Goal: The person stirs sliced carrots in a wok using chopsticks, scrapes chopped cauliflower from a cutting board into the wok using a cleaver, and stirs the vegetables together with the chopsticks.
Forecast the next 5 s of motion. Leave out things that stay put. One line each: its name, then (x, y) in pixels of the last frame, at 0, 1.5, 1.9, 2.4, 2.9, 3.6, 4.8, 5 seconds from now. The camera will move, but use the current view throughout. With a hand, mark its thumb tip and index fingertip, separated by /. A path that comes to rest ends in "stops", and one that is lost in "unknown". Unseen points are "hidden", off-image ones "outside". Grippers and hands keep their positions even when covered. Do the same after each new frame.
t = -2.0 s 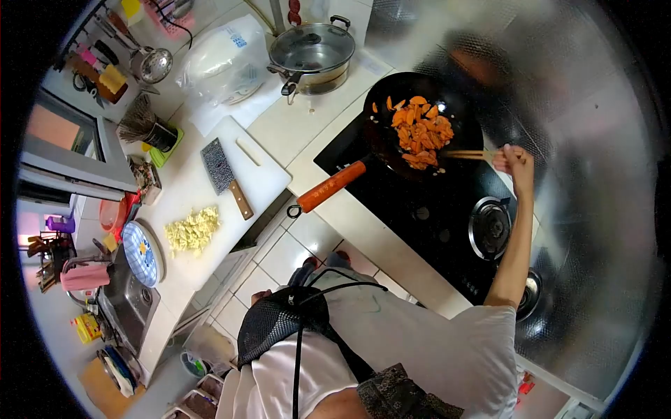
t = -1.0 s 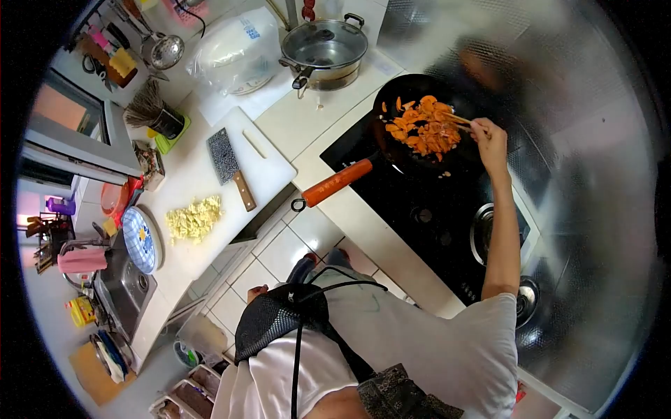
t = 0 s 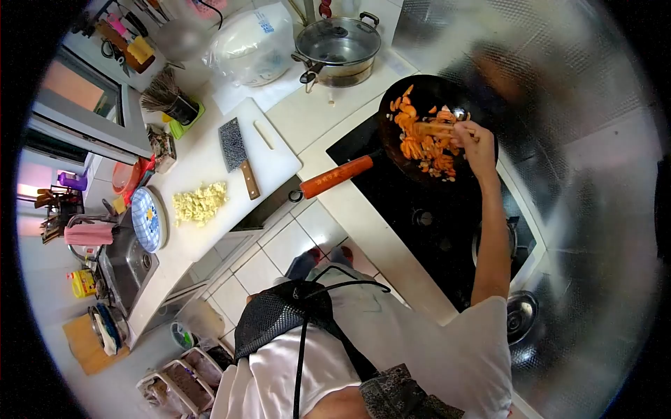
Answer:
wooden chopsticks: (442, 130) (363, 108) (335, 163) (313, 212) (299, 243) (265, 235) (257, 237) (255, 239)
cleaver with wooden handle: (237, 153) (237, 153) (237, 153) (236, 153) (251, 193) (221, 204) (218, 210) (217, 209)
sliced carrots: (426, 139) (440, 134) stops
left hand: (261, 286)/(262, 292) (179, 233)/(184, 231) (169, 233)/(165, 226) (183, 224)/(167, 214) (197, 220)/(177, 205) (212, 204)/(196, 187) (207, 200)/(194, 188) (205, 200)/(192, 187)
right hand: (460, 123)/(456, 123) (386, 112)/(398, 114) (188, 176)/(194, 176) (241, 178)/(249, 169) (262, 224)/(268, 211) (231, 234)/(235, 220) (225, 236)/(231, 223) (225, 236)/(228, 226)

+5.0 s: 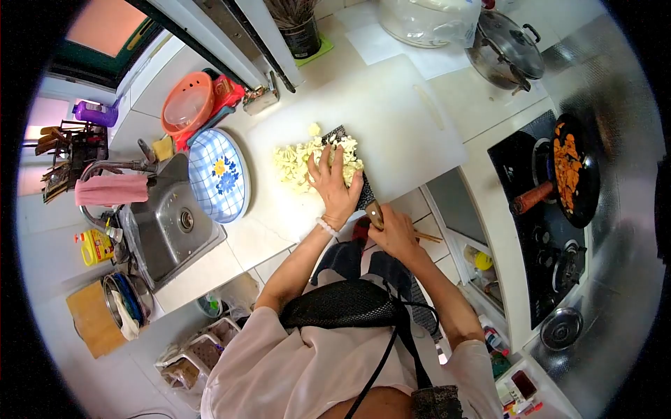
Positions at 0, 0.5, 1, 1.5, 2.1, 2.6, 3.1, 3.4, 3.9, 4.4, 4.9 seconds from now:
wooden chopsticks: (426, 236) (434, 243) (503, 270) (571, 286) (611, 295) (604, 292) hidden hidden hidden hidden (439, 191)
cleaver with wooden handle: (361, 184) (372, 179) (459, 168) (619, 230) (626, 214) (624, 211) (632, 223) (637, 204) (408, 169) (371, 151) (336, 154)
chopped cauliflower: (327, 159) (345, 141) (419, 95) (606, 154) (567, 171) stops
left hand: (359, 172)/(341, 148) (373, 165)/(358, 137) (477, 146)/(468, 103) (629, 207)/(634, 180) (597, 174)/(599, 157) (604, 201)/(624, 195) (585, 173)/(598, 172) (581, 162)/(590, 133) (323, 197)/(282, 166) (312, 194)/(278, 153) (315, 179)/(289, 139)
right hand: (375, 223)/(382, 212) (382, 222)/(391, 208) (459, 223)/(472, 213) (604, 256)/(609, 253) (612, 246)/(618, 245) (610, 233)/(617, 235) (619, 246)/(623, 247) (619, 243)/(623, 241) (425, 225)/(436, 210) (386, 196)/(397, 184) (373, 185)/(379, 175)

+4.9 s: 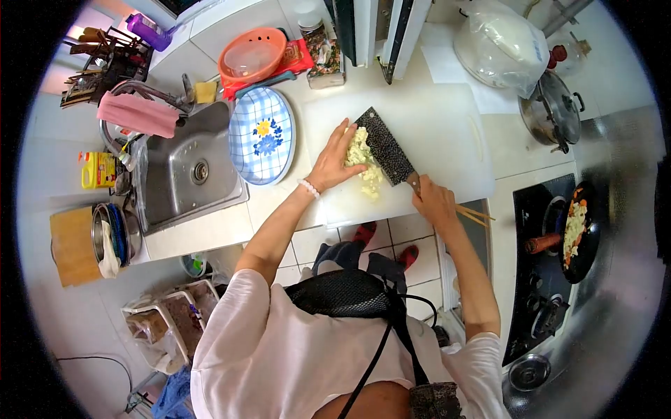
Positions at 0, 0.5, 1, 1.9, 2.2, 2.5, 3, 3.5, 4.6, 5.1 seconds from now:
wooden chopsticks: (472, 215) (447, 259) (426, 257) (536, 321) (562, 337) (583, 349) (585, 339) hidden hidden (424, 250)
cleaver with wooden handle: (390, 153) (397, 179) (377, 176) (475, 160) (596, 227) (624, 276) (619, 271) (623, 262) (394, 179) (369, 175)
left hand: (367, 170)/(354, 124) (375, 174)/(378, 143) (377, 156)/(369, 135) (474, 123)/(468, 100) (614, 199)/(617, 175) (633, 253)/(636, 236) (610, 242)/(608, 229) (613, 237)/(627, 220) (345, 154)/(338, 135) (367, 151)/(348, 132)
right hand: (415, 192)/(424, 185) (403, 227)/(417, 219) (377, 220)/(391, 214) (464, 218)/(475, 212) (567, 263)/(577, 263) (601, 299)/(605, 302) (600, 294)/(603, 297) (606, 291)/(610, 290) (401, 221)/(411, 212) (374, 216)/(385, 207)

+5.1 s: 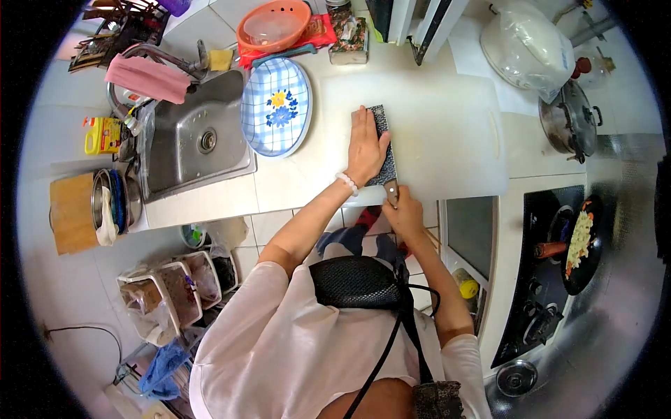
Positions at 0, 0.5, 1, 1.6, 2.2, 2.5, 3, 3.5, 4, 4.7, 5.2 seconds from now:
wooden chopsticks: (432, 240) (434, 252) (436, 263) (432, 253) (428, 243) (425, 243) (519, 316) (578, 368) hidden hidden hidden
cleaver with wooden handle: (384, 157) (417, 178) (388, 186) (410, 172) (371, 167) (370, 169) (534, 193) (627, 294) (619, 287) (614, 310) (622, 295)
left hand: (385, 132)/(368, 111) (354, 151)/(353, 129) (379, 179)/(366, 154) (381, 159)/(372, 131) (365, 145)/(348, 124) (368, 143)/(351, 123) (559, 167)/(551, 126) (644, 255)/(642, 242) (601, 311)/(616, 304) (600, 244)/(607, 242) (609, 270)/(625, 262)
right hand: (385, 199)/(397, 192) (420, 223)/(430, 215) (394, 232)/(404, 224) (409, 219)/(419, 212) (379, 212)/(390, 204) (376, 214)/(386, 203) (504, 249)/(517, 244) (601, 319)/(604, 323) (599, 313)/(602, 313) (595, 333)/(595, 336) (603, 321)/(606, 319)

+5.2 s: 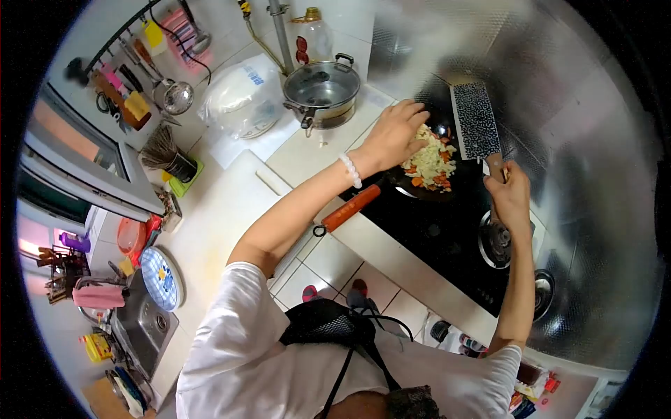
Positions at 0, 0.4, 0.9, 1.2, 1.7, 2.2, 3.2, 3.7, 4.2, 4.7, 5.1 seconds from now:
wooden chopsticks: hidden hidden hidden hidden hidden hidden hidden (272, 231) (285, 259) (298, 286) (274, 275)
cleaver with wooden handle: (478, 129) (480, 114) (507, 130) (504, 125) (492, 123) (288, 146) (246, 221) (213, 227) (258, 222) (245, 249) (216, 254)
left hand: (420, 144)/(426, 112) (458, 164)/(481, 135) (441, 147)/(448, 126) (462, 166)/(486, 146) (419, 148)/(422, 134) (250, 213)/(235, 189) (203, 238)/(186, 229) (211, 269)/(199, 253) (196, 254)/(180, 247) (214, 265)/(203, 253) (190, 275)/(181, 268)
right hand: (491, 177)/(500, 169) (480, 160)/(494, 158) (502, 175)/(518, 173) (500, 170)/(514, 167) (500, 173)/(509, 166) (326, 232)/(342, 221) (259, 251)/(266, 242) (236, 240)/(239, 232) (274, 253)/(280, 242) (262, 277)/(267, 266) (237, 277)/(243, 268)

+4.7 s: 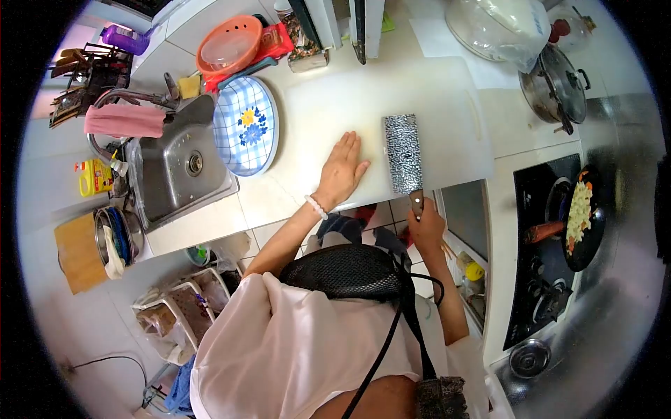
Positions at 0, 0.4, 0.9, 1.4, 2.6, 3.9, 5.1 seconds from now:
wooden chopsticks: (448, 249) (438, 225) (427, 219) (486, 259) (569, 364) (593, 270) (609, 291)
cleaver with wooden handle: (406, 163) (368, 146) (335, 151) (429, 147) (618, 303) (560, 149) (616, 218)
left hand: (366, 163)/(357, 137) (318, 155)/(305, 135) (335, 136)/(308, 121) (434, 119)/(408, 86) (597, 222)/(614, 222) (545, 195)/(546, 205) (598, 240)/(593, 236)
right hand: (410, 209)/(421, 200) (383, 193)/(395, 186) (354, 196)/(363, 192) (430, 211)/(442, 209) (595, 324)/(596, 327) (546, 235)/(563, 216) (614, 247)/(613, 249)

